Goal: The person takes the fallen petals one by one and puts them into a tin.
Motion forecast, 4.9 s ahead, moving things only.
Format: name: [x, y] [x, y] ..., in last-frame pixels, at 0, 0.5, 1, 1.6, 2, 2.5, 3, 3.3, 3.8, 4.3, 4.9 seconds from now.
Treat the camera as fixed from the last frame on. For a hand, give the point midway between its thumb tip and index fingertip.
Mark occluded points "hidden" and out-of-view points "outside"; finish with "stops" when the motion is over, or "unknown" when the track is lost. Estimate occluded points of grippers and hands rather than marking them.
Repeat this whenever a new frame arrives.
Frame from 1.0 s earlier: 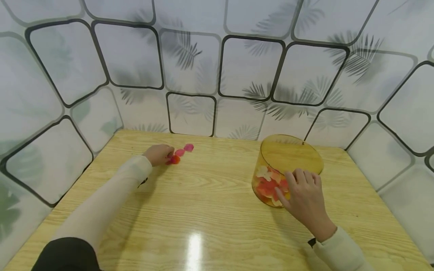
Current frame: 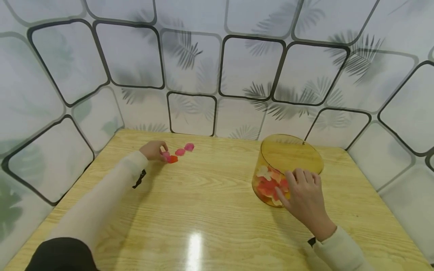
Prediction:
pink petal: [166, 156] [198, 137] [271, 143] hidden hidden hidden hidden hidden hidden hidden hidden
red-orange petal: [173, 160] [173, 160] [173, 160] [173, 160] [173, 160] [174, 158] [171, 155] [177, 149] [228, 138] [274, 144] hidden
left hand: [167, 157] [198, 141] [272, 145] [241, 139] [183, 147] [173, 159] [171, 158] [178, 153] [228, 142] [274, 147] [258, 134]

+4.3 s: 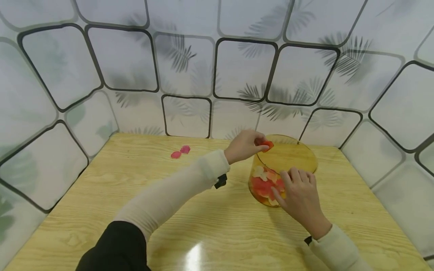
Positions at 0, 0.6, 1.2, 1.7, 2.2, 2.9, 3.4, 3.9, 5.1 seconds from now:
rose-pink petal: [176, 155] [176, 155] [176, 155] [177, 152] [199, 137] hidden hidden hidden hidden
magenta petal: [185, 150] [185, 150] [185, 150] [185, 150] [185, 150] [185, 150] [186, 150] [186, 150] [238, 133]
left hand: [268, 148] [252, 135] [178, 148] [178, 155] [204, 141] [272, 138] [219, 130] [188, 146] [241, 139]

